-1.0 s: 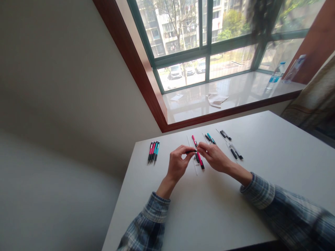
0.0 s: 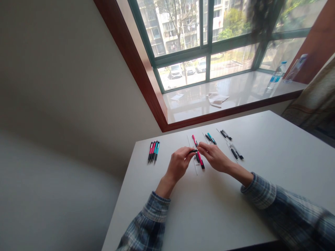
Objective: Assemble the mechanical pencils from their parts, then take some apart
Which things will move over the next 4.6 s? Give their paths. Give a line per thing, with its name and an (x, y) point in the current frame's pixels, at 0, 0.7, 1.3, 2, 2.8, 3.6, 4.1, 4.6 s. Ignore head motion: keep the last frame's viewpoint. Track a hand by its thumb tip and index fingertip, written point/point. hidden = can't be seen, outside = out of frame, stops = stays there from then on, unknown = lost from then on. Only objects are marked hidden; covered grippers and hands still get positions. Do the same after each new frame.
black pencil grip section: (193, 151) (189, 148) (194, 148) (194, 147) (192, 148) (172, 150) (171, 151) (169, 151)
left hand: (196, 153)/(198, 153) (194, 149)/(193, 146) (192, 147)/(190, 144) (193, 146)/(191, 146) (189, 145)/(189, 146) (170, 147)/(173, 147) (175, 151)/(176, 150) (175, 151)/(176, 150)
right hand: (198, 148)/(204, 155) (196, 149)/(199, 149) (196, 151)/(197, 149) (197, 149)/(197, 151) (197, 145)/(197, 153) (190, 139)/(190, 141) (188, 140)/(187, 139) (189, 139)/(190, 138)

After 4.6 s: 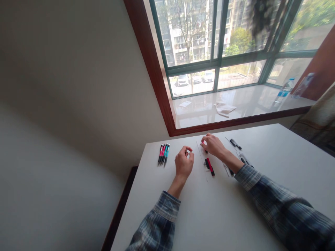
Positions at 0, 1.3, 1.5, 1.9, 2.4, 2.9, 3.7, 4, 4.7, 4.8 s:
black pencil grip section: (186, 153) (180, 150) (179, 151) (178, 149) (177, 148) hidden hidden hidden (195, 149) (194, 149)
thin white refill tube: (198, 149) hidden hidden hidden (191, 147) (211, 143) (204, 148) (205, 148) (209, 146) hidden
left hand: (191, 154)/(193, 153) (189, 145)/(188, 147) (188, 145)/(186, 147) (185, 143)/(184, 146) (183, 142)/(182, 144) (188, 143)/(186, 145) (200, 145)/(199, 146) (201, 146)/(200, 146) (208, 147)/(207, 146) (207, 146)/(206, 145)
right hand: (202, 143)/(203, 143) (189, 146)/(190, 148) (189, 145)/(190, 146) (197, 144)/(201, 144) (196, 146)/(196, 147) (212, 142)/(210, 143) (213, 150)/(209, 150) stops

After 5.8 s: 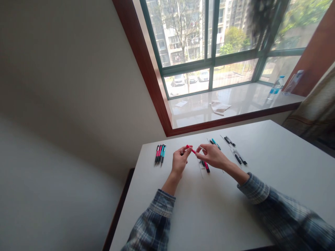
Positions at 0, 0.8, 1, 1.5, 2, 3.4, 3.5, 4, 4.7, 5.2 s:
red pencil barrel: (191, 149) (201, 156) (201, 156) (200, 152) (192, 153) (191, 152) (192, 153) (195, 153) (200, 156) (202, 157)
thin white refill tube: hidden (208, 144) (207, 144) (204, 143) (212, 138) (207, 142) (210, 141) (206, 144) stops
left hand: (192, 147)/(192, 147) (204, 157)/(202, 158) (204, 158)/(203, 158) (203, 155)/(202, 154) (196, 153)/(195, 158) (195, 151)/(196, 154) (197, 153)/(197, 156) (200, 153)/(199, 155) (205, 157)/(204, 160) (205, 157)/(205, 161)
right hand: (197, 153)/(198, 155) (206, 138)/(198, 143) (206, 138)/(198, 144) (200, 143)/(192, 148) (210, 134)/(201, 138) (200, 145)/(198, 145) (200, 144)/(198, 143) (196, 149)/(195, 149) (204, 135)/(197, 141) (206, 137)/(199, 143)

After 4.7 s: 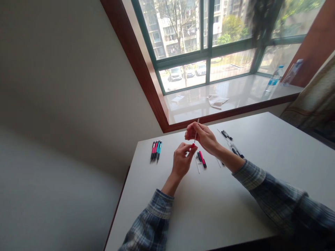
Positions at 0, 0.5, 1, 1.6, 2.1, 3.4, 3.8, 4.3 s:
red pencil barrel: (192, 147) (194, 148) (193, 145) (178, 138) (179, 138) (187, 145) stops
thin white refill tube: (196, 131) (198, 132) (195, 133) (173, 125) (179, 124) (192, 138) (192, 139) (194, 139)
left hand: (197, 148)/(197, 151) (198, 148)/(198, 152) (197, 146)/(197, 147) (178, 131)/(184, 134) (178, 132)/(185, 138) (189, 145)/(193, 147) (189, 146)/(193, 149) (191, 147)/(194, 150)
right hand: (195, 123)/(188, 131) (197, 125)/(190, 132) (192, 127)/(185, 135) (188, 138)/(189, 139) (184, 146)/(182, 146) (200, 132)/(201, 129) stops

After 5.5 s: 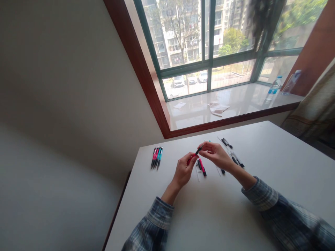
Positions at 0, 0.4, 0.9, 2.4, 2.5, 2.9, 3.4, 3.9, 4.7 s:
left hand: (198, 156)/(200, 160) (198, 157)/(200, 160) (198, 157)/(200, 160) (198, 159)/(199, 154) stops
right hand: (199, 152)/(198, 151) (199, 154)/(198, 147) (200, 154)/(197, 152) (202, 151)/(204, 154) (202, 152)/(202, 152) (202, 153)/(205, 156) (202, 154)/(203, 155) (202, 153)/(205, 156) (204, 153)/(198, 151)

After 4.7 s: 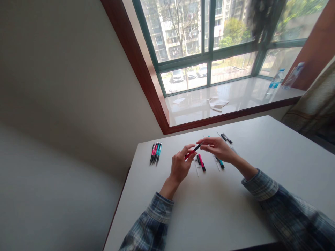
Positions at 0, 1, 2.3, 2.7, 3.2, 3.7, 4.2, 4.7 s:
red pencil barrel: (189, 154) (190, 151) (192, 151) (192, 148) (197, 148) (170, 142) (163, 145) (161, 146)
black pencil grip section: (197, 147) (191, 139) (190, 141) (186, 152) (192, 157) (169, 150) hidden hidden
left hand: (196, 154)/(196, 146) (192, 145)/(191, 145) (191, 146)/(193, 146) (193, 151)/(194, 148) (196, 155)/(201, 149) (171, 148)/(173, 144) (162, 150)/(164, 149) (162, 150)/(163, 151)
right hand: (202, 147)/(196, 145) (196, 151)/(197, 139) (192, 163)/(189, 158) (198, 146)/(196, 144) (202, 140)/(196, 140) (198, 147)/(195, 146) (197, 151)/(194, 153) (201, 150)/(198, 151)

